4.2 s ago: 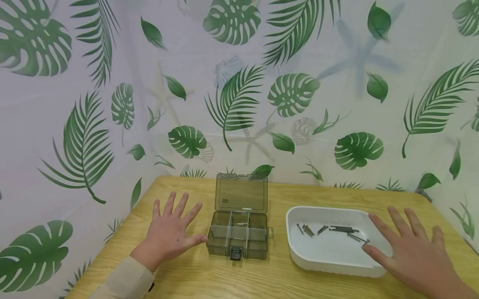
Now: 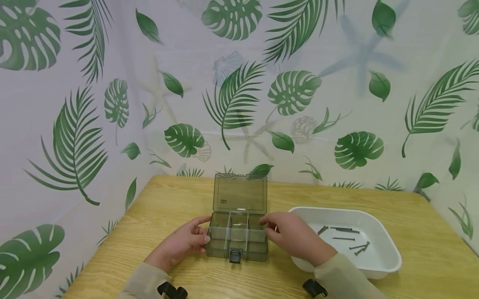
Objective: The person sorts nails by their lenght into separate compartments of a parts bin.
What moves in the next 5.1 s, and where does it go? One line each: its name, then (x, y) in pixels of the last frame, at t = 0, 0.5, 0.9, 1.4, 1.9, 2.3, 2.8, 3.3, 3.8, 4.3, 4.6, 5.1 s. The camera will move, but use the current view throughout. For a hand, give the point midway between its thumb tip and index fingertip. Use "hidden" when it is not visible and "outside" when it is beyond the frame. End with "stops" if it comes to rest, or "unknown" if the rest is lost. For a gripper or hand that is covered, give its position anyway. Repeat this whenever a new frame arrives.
long dark nail: (264, 227) (257, 238) (252, 247) stops
long dark nail: hidden hidden hidden hidden hidden hidden hidden hidden hidden (325, 239) (318, 232) (297, 227)
right hand: (267, 221) (258, 225) (267, 222) (299, 217) (335, 226) (339, 232) (327, 231) (339, 231) (332, 234) (326, 232) (320, 227) (298, 220)

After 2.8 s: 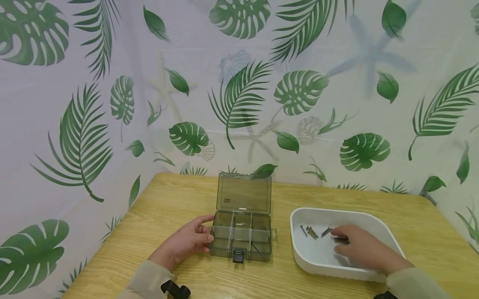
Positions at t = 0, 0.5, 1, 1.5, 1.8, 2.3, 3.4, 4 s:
long dark nail: hidden hidden hidden (328, 241) (322, 233) (300, 228) hidden (256, 249)
right hand: (331, 233) (344, 233) (335, 236) (330, 234) (324, 229) (302, 221) (262, 226) (280, 222)

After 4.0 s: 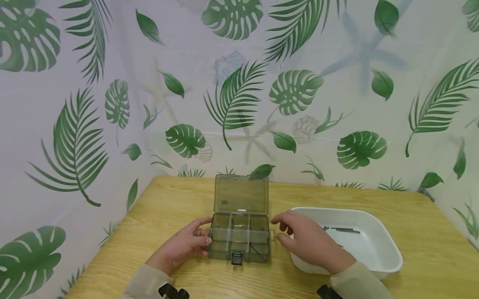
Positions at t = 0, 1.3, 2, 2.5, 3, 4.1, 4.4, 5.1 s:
long dark nail: hidden hidden hidden hidden (337, 238) (303, 224) (282, 220) (258, 223)
right hand: (278, 223) (338, 225) (337, 231) (340, 232) (336, 232) (300, 216) (284, 215) (262, 217)

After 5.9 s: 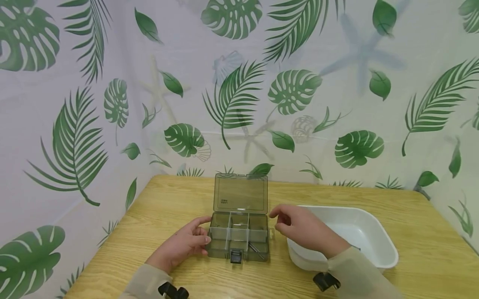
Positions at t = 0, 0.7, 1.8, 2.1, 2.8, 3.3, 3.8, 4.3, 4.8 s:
long dark nail: hidden hidden hidden (341, 236) (313, 223) (286, 220) (265, 215) (261, 225) (257, 234)
right hand: (277, 215) (317, 221) (339, 232) (339, 233) (312, 217) (287, 214) (269, 211) (263, 209) (265, 209)

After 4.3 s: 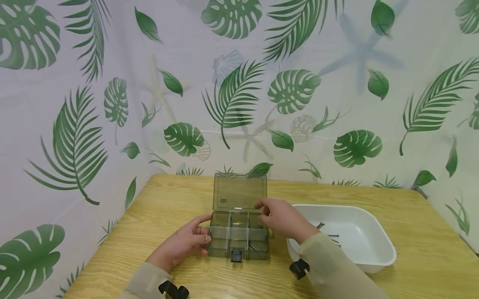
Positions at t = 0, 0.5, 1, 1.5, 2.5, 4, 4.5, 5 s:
long dark nail: (261, 223) (257, 233) stops
long dark nail: hidden hidden hidden hidden (326, 238) (324, 232) (306, 222) (282, 217)
right hand: (263, 208) (265, 208) (276, 208) (304, 213) (331, 232) (327, 229) (313, 220) (287, 216)

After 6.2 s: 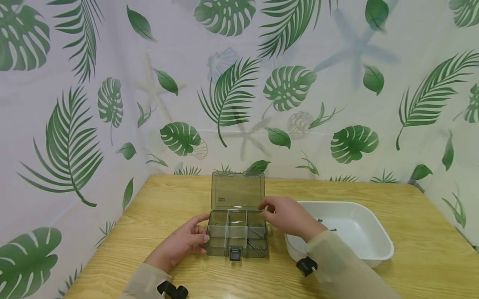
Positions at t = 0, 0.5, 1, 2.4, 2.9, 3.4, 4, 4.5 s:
long dark nail: (332, 230) (332, 230) (332, 230) (324, 235) (325, 230) (313, 219) (283, 216) (262, 214)
right hand: (266, 207) (282, 206) (308, 213) (332, 230) (332, 228) (320, 216) (292, 213) (270, 210)

